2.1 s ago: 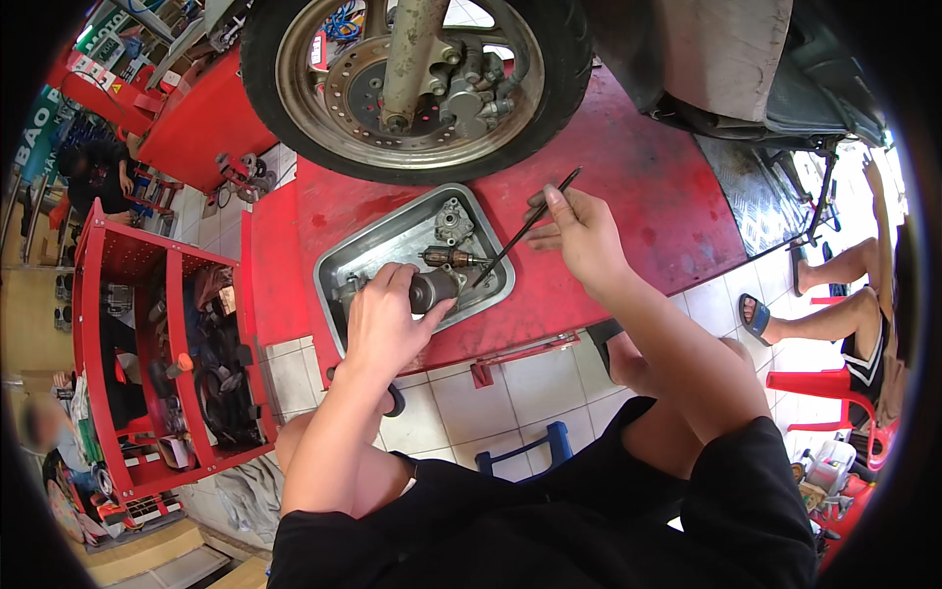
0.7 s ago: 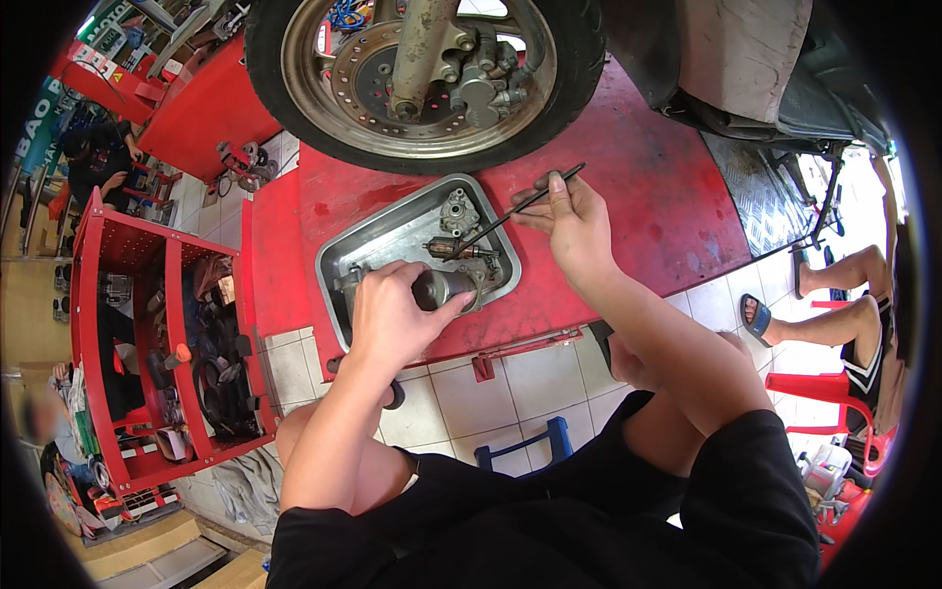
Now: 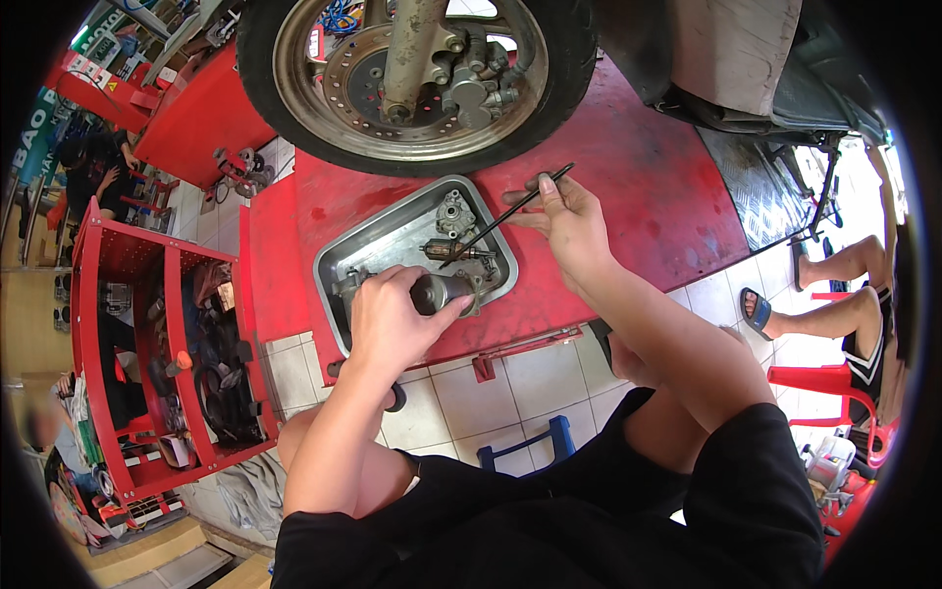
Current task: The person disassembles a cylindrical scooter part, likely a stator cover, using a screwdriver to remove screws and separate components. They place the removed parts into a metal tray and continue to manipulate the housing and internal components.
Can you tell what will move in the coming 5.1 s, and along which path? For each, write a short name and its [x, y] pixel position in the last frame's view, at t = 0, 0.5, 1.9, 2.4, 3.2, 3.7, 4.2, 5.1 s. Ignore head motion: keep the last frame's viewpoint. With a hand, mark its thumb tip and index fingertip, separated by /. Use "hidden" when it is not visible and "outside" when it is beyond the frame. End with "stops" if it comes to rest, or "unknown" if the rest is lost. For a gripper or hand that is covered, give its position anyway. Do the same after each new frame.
long black screwdriver rod: [508, 215] [505, 217] [509, 200] [511, 189] [506, 204] [501, 201] [507, 197] [510, 202]

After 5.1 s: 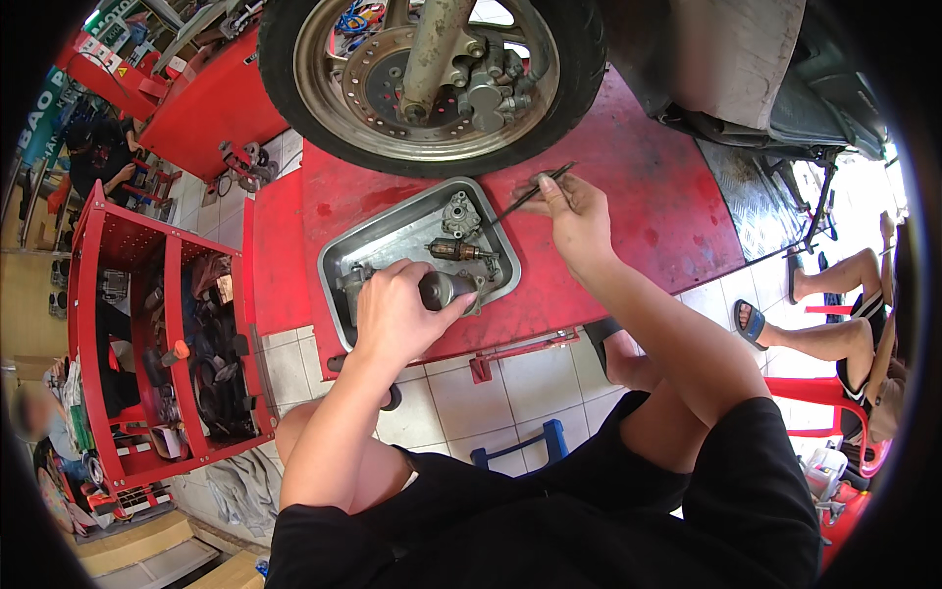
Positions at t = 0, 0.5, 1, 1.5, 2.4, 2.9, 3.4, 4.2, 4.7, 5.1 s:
cylindrical metal motor housing: [446, 290] [445, 290] [445, 291] [444, 291] [384, 239] [380, 220] [397, 222] [414, 228] stops
long black screwdriver rod: [515, 205] [512, 216] [513, 205] [513, 201] [552, 172] [501, 228] [564, 246] [503, 287] [493, 290] [483, 290]
left hand: [465, 300]/[429, 278] [465, 299]/[430, 278] [465, 300]/[430, 277] [463, 299]/[428, 275] [347, 230]/[397, 244] [362, 230]/[405, 220] [400, 242]/[411, 218] [424, 246]/[427, 224] stops
right hand: [545, 177]/[532, 183] [548, 176]/[538, 185] [546, 176]/[534, 183] [541, 176]/[534, 183] [620, 195]/[590, 181] [527, 296]/[521, 327] [538, 318]/[520, 339] [519, 329]/[506, 352] [508, 336]/[496, 361] [501, 335]/[490, 358]

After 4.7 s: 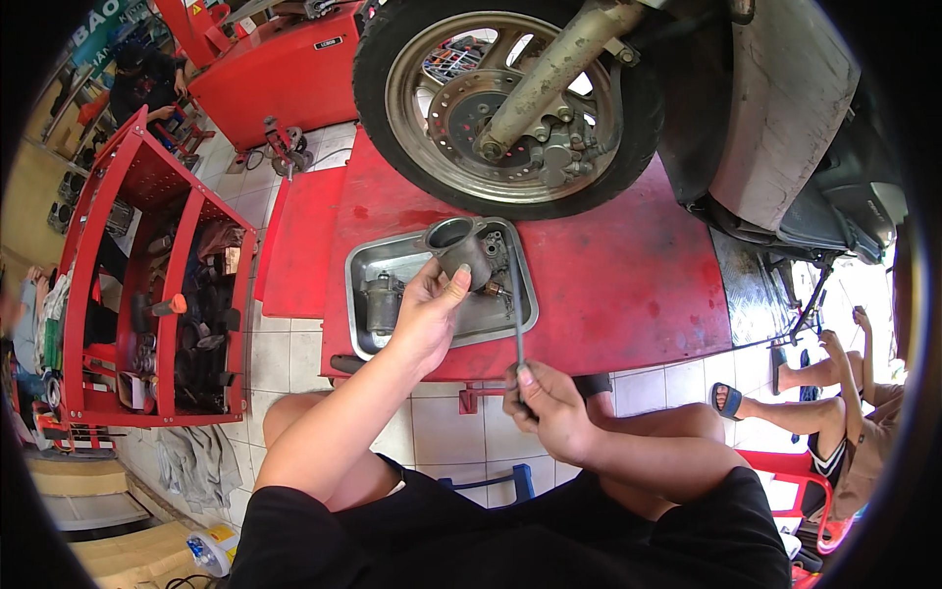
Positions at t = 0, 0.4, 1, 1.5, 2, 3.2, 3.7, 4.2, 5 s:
long black screwdriver rod: [518, 324] [508, 322] [527, 308] [545, 297] [545, 298] [501, 321] [549, 301] [480, 318] [503, 290]
left hand: [465, 270]/[470, 251] [463, 271]/[469, 252] [466, 268]/[471, 252] [462, 269]/[472, 256] [463, 268]/[472, 255] [460, 266]/[467, 256] [471, 282]/[438, 229] [472, 285]/[439, 226] [474, 290]/[444, 230]
right hand: [524, 367]/[507, 388] [516, 365]/[500, 385] [526, 355]/[508, 376] [533, 346]/[515, 367] [530, 348]/[513, 368] [511, 365]/[503, 389] [531, 374]/[526, 380] [512, 386]/[515, 394] [531, 367]/[519, 371]

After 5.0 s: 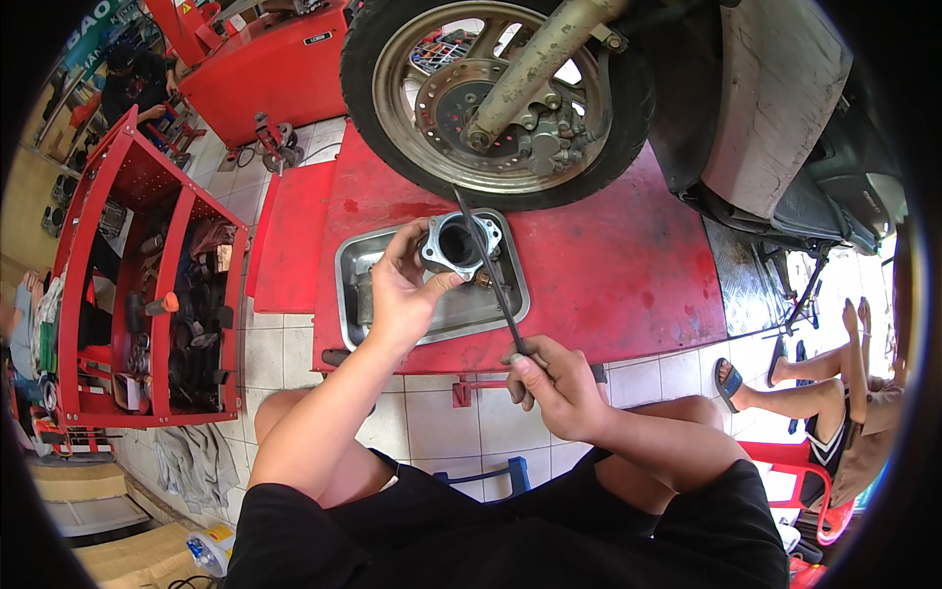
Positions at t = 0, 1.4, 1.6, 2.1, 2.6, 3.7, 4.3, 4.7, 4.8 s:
cylindrical metal motor housing: [458, 246] [455, 281] [461, 282] [453, 277] [434, 254] [444, 255] stops
long black screwdriver rod: [493, 280] [486, 294] [506, 289] [502, 272] [527, 298] [531, 270] [531, 309] [530, 288] [492, 334]
left hand: [465, 281]/[433, 221] [443, 304]/[438, 237] [461, 296]/[441, 242] [464, 299]/[441, 237] [432, 256]/[447, 252] [439, 259]/[456, 254] [446, 264]/[461, 258] [444, 269]/[455, 258] [443, 269]/[453, 258]
right hand: [523, 358]/[511, 362] [536, 356]/[522, 360] [540, 357]/[526, 358] [535, 352]/[525, 352] [526, 349]/[514, 367] [538, 333]/[520, 341] [515, 355]/[504, 368] [512, 349]/[500, 357] [493, 369]/[485, 380]

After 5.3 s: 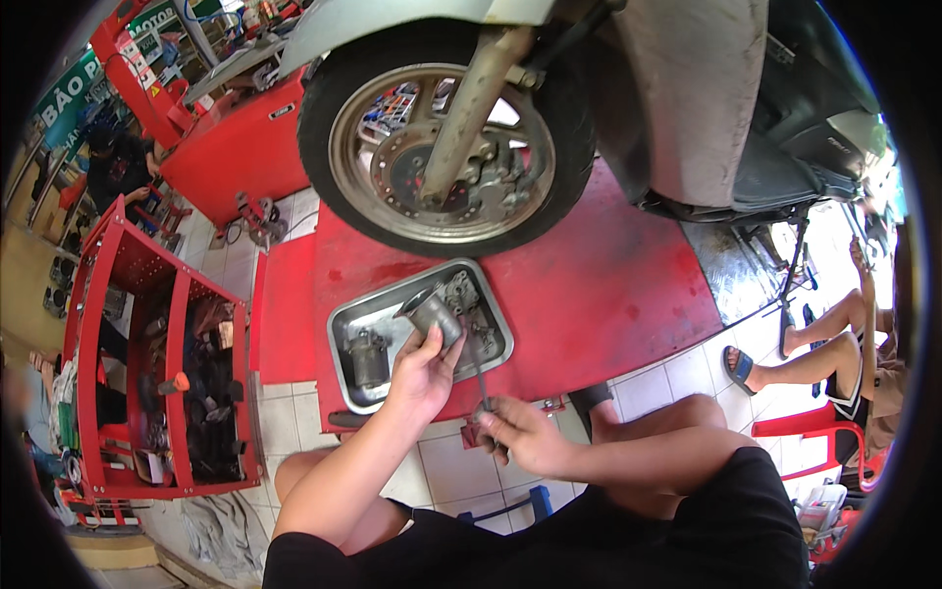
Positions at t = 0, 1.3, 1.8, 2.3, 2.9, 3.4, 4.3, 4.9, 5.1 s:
cylindrical metal motor housing: [433, 318] [429, 314] [431, 318] [433, 317] [437, 319] [434, 318] [434, 319] [426, 316] [386, 301]
long black screwdriver rod: [480, 375] [492, 361] [502, 339] [486, 361] [487, 371] [499, 357] [500, 360] [499, 358] [518, 306]
left hand: [432, 327]/[443, 315] [428, 321]/[439, 311] [433, 325]/[445, 318] [434, 324]/[446, 317] [437, 326]/[447, 318] [437, 325]/[447, 317] [437, 326]/[447, 318] [425, 320]/[434, 312] [389, 307]/[397, 291]
right hand: [482, 411]/[483, 423] [492, 406]/[486, 417] [498, 392]/[490, 403] [496, 399]/[487, 411] [494, 400]/[488, 415] [503, 381]/[492, 391] [504, 383]/[493, 392] [506, 379]/[509, 386] [533, 322]/[539, 322]

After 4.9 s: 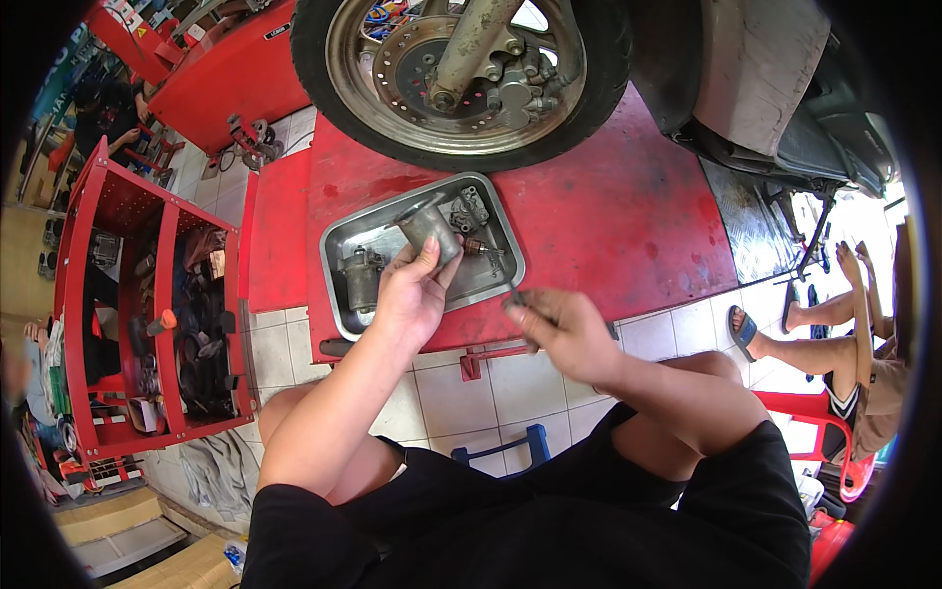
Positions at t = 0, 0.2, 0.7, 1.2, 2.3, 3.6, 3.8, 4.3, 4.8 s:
cylindrical metal motor housing: [428, 233] [384, 214] [386, 252] [404, 271] [440, 276] [482, 299] [481, 308] [474, 320] [434, 269]
long black screwdriver rod: [509, 283] [534, 225] [497, 252] [552, 237] [575, 246] [528, 303] [520, 330] [510, 343] [555, 231]
motor armature with copper windings: [473, 246] [473, 246] [473, 246] [480, 241] [488, 265] [484, 303] [484, 311] [478, 322] [434, 266]
left hand: [427, 237]/[437, 229] [387, 220]/[396, 204] [431, 250]/[402, 227] [451, 273]/[426, 241] [455, 288]/[445, 262] [489, 311]/[489, 288] [489, 322]/[488, 295] [494, 332]/[484, 303] [464, 282]/[449, 268]
right hand: [516, 307]/[518, 315] [551, 244]/[556, 246] [505, 264]/[515, 254] [498, 254]/[501, 251] [542, 236]/[566, 269] [511, 309]/[533, 304] [524, 329]/[527, 312] [508, 342]/[514, 323] [530, 245]/[550, 252]

